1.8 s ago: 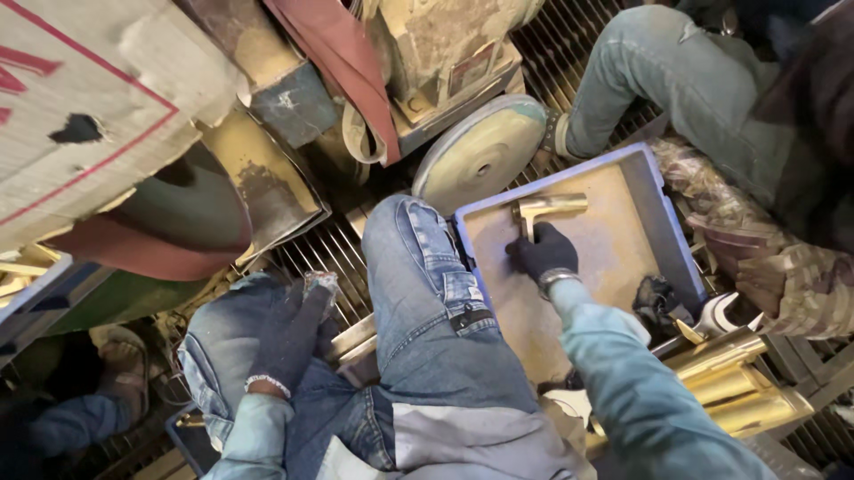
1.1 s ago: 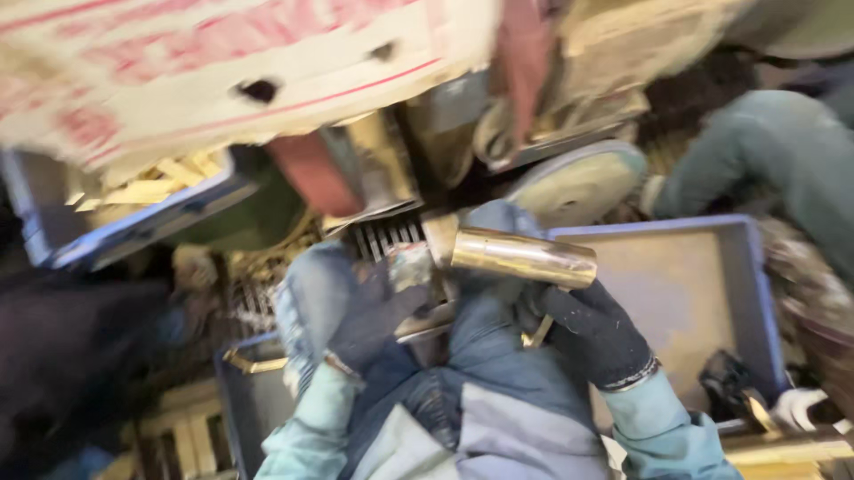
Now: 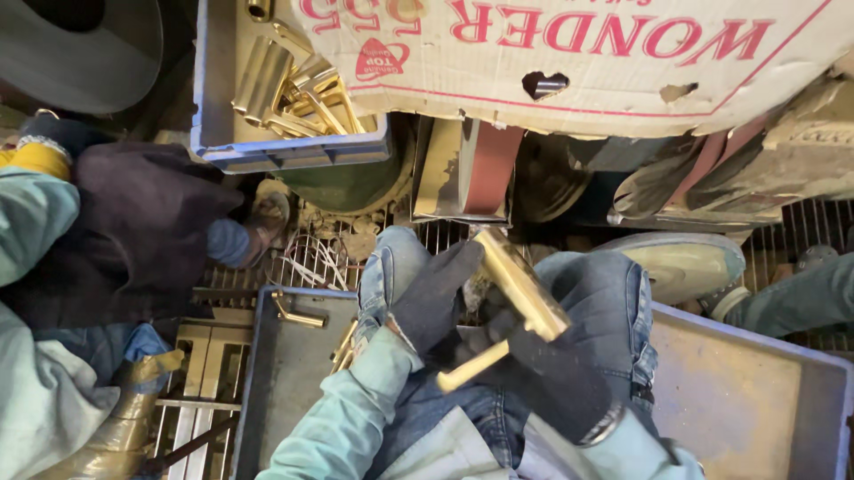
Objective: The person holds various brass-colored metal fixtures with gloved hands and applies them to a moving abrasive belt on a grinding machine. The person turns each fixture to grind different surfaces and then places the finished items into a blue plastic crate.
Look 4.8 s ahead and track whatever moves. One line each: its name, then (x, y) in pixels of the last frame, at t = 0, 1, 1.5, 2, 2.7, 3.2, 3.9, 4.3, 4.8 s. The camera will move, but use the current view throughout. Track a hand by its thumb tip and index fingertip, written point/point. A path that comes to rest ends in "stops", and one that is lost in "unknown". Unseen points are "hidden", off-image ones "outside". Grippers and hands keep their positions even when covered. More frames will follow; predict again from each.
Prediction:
brass faucet body with angled spout: (518, 284) (498, 247) (500, 253) (502, 261) (489, 243) (499, 244) (511, 248) (511, 272) (495, 255)
left hand: (466, 259)/(493, 262) (472, 230)/(486, 228) (473, 233)/(495, 232) (476, 236)/(499, 236) (478, 236)/(500, 238) (476, 237)/(499, 237) (474, 230)/(507, 236) (469, 238)/(495, 240) (465, 231)/(484, 236)
right hand: (522, 336)/(496, 308) (469, 247)/(456, 243) (465, 256)/(449, 256) (463, 264)/(453, 265) (459, 256)/(446, 262) (466, 264)/(456, 264) (489, 294)/(479, 280) (489, 319)/(478, 297) (467, 273)/(464, 277)

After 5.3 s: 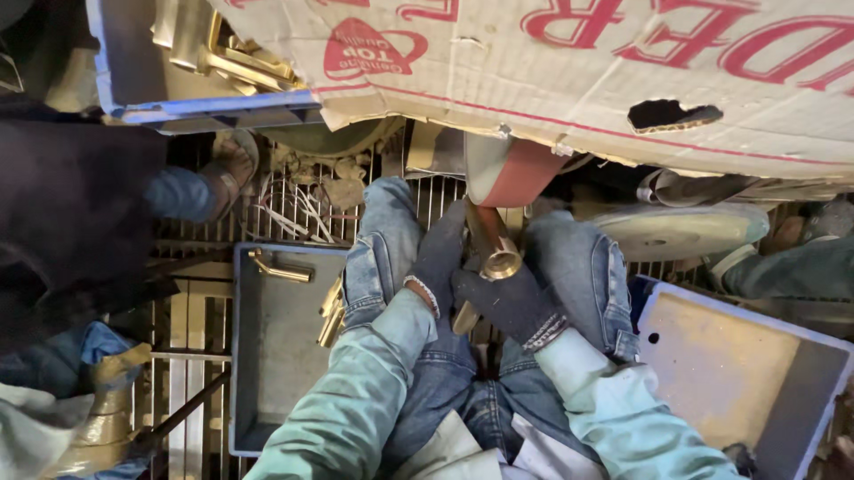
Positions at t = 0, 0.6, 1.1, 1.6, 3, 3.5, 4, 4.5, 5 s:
brass faucet body with angled spout: (491, 243) (486, 244) (483, 244) (487, 247) (490, 347) (478, 258) (498, 242) (486, 243) (485, 242)
left hand: (458, 206)/(478, 212) (459, 211)/(478, 213) (468, 210)/(479, 214) (468, 213)/(485, 214) (433, 273)/(499, 282) (464, 226)/(480, 232) (488, 218)/(489, 212) (464, 202)/(479, 205) (488, 220)/(488, 214)
right hand: (463, 282)/(470, 269) (462, 286)/(471, 285) (463, 266)/(469, 262) (465, 276)/(473, 275) (496, 370)/(501, 326) (509, 308)/(520, 278) (502, 260)/(519, 261) (500, 271)/(521, 261) (508, 254)/(523, 251)

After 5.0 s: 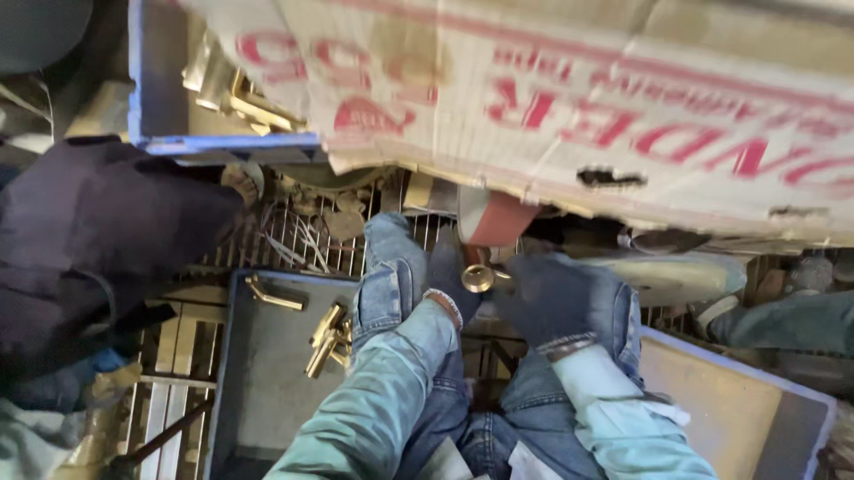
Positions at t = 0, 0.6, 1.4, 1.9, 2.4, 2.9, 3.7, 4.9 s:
brass faucet body with angled spout: (478, 272) (481, 273) (488, 275) (475, 267) (484, 269) (530, 330) (512, 263) (453, 259)
small worn cloth pad: hidden hidden hidden hidden hidden (465, 296) (454, 257) (402, 248)
left hand: (482, 251)/(482, 246) (454, 234)/(474, 240) (461, 247)/(484, 253) (466, 247)/(478, 249) (497, 279)/(472, 244) (467, 307)/(486, 311) (483, 273)/(487, 263) (407, 269)/(415, 244)
right hand: (500, 286)/(514, 283) (501, 277)/(518, 282) (503, 271)/(521, 262) (496, 251)/(510, 245) (519, 292)/(533, 278) (540, 355)/(565, 299) (526, 283)/(544, 245) (504, 270)/(481, 261)

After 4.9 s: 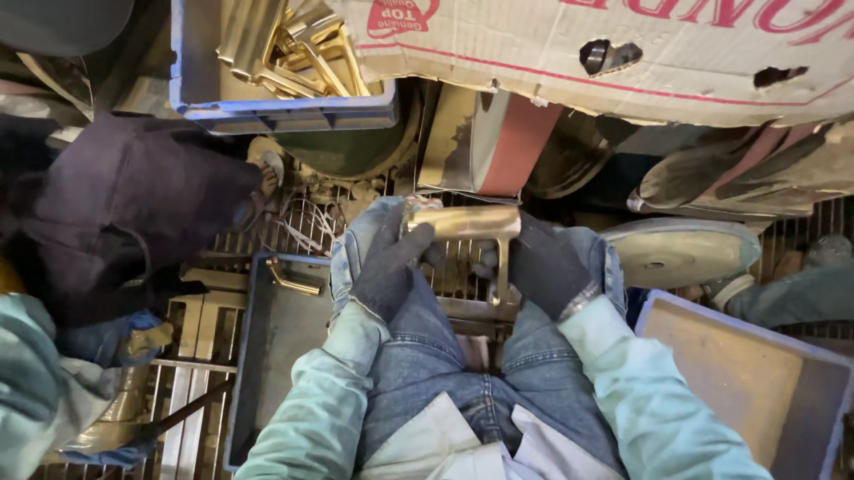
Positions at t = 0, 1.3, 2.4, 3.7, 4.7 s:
brass faucet body with angled spout: (470, 223) (497, 264) (526, 229) (563, 298) (529, 222)
small worn cloth pad: (420, 212) (425, 229) hidden (500, 343) (471, 221)
left hand: (426, 230)/(433, 210) (457, 263)/(445, 226) (491, 239)/(499, 242) (497, 290)/(531, 308) (499, 238)/(504, 225)
right hand: (520, 233)/(498, 227) (515, 322)/(527, 263) (534, 261)/(535, 224) (606, 294)/(610, 243) (552, 237)/(555, 219)

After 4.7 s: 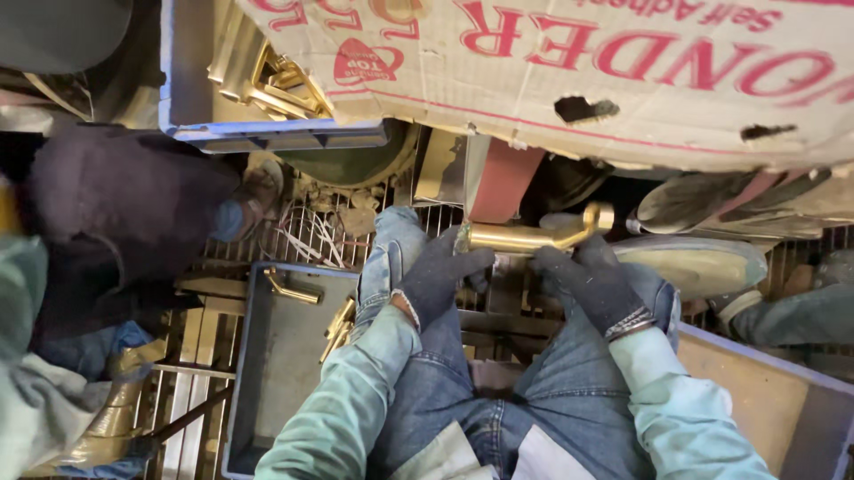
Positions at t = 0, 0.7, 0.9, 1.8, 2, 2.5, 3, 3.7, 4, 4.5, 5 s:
brass faucet body with angled spout: (520, 239) (511, 239) (512, 245) (504, 244) (504, 240) (496, 230) (494, 245) (483, 236) (490, 237) (481, 240) (475, 231)
small worn cloth pad: (462, 237) (463, 237) (460, 235) (459, 237) (453, 231) (443, 225) (450, 225) (441, 223) (437, 221) (431, 219) (427, 211)
left hand: (489, 255)/(496, 242) (491, 247)/(494, 242) (487, 259)/(490, 244) (485, 249)/(488, 243) (481, 256)/(483, 237) (472, 244)/(472, 233) (464, 231)/(470, 239) (451, 219)/(457, 232) (452, 212)/(459, 235) (445, 234)/(450, 226) (442, 213)/(446, 224)
right hand: (544, 254)/(547, 235) (539, 230)/(519, 239) (548, 243)/(539, 235) (529, 245)/(525, 241) (544, 248)/(541, 232) (525, 243)/(533, 231) (522, 254)/(527, 241) (520, 238)/(514, 240) (512, 229)/(500, 232) (505, 261)/(517, 221) (513, 236)/(506, 235)

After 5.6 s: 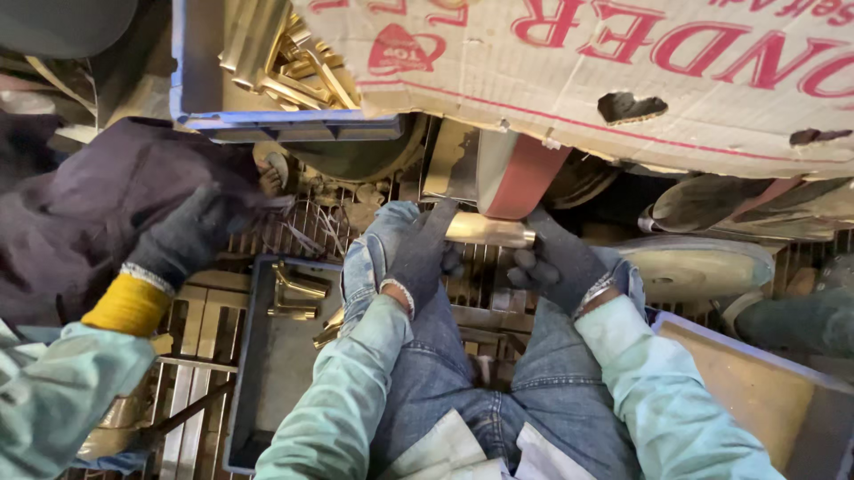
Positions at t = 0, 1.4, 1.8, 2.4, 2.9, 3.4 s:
brass faucet body with angled spout: (488, 232) (308, 293) (288, 350) (300, 347) (308, 340) (322, 344)
left hand: (450, 200)/(462, 222) (267, 298)/(282, 295) (328, 375)/(304, 367) (345, 331)/(335, 339) (333, 350)/(324, 354) (352, 343)/(351, 344)
right hand: (521, 226)/(505, 231) (471, 341)/(458, 312) (413, 352)/(394, 336) (415, 335)/(403, 334) (418, 324)/(405, 322) (410, 323)/(397, 319)

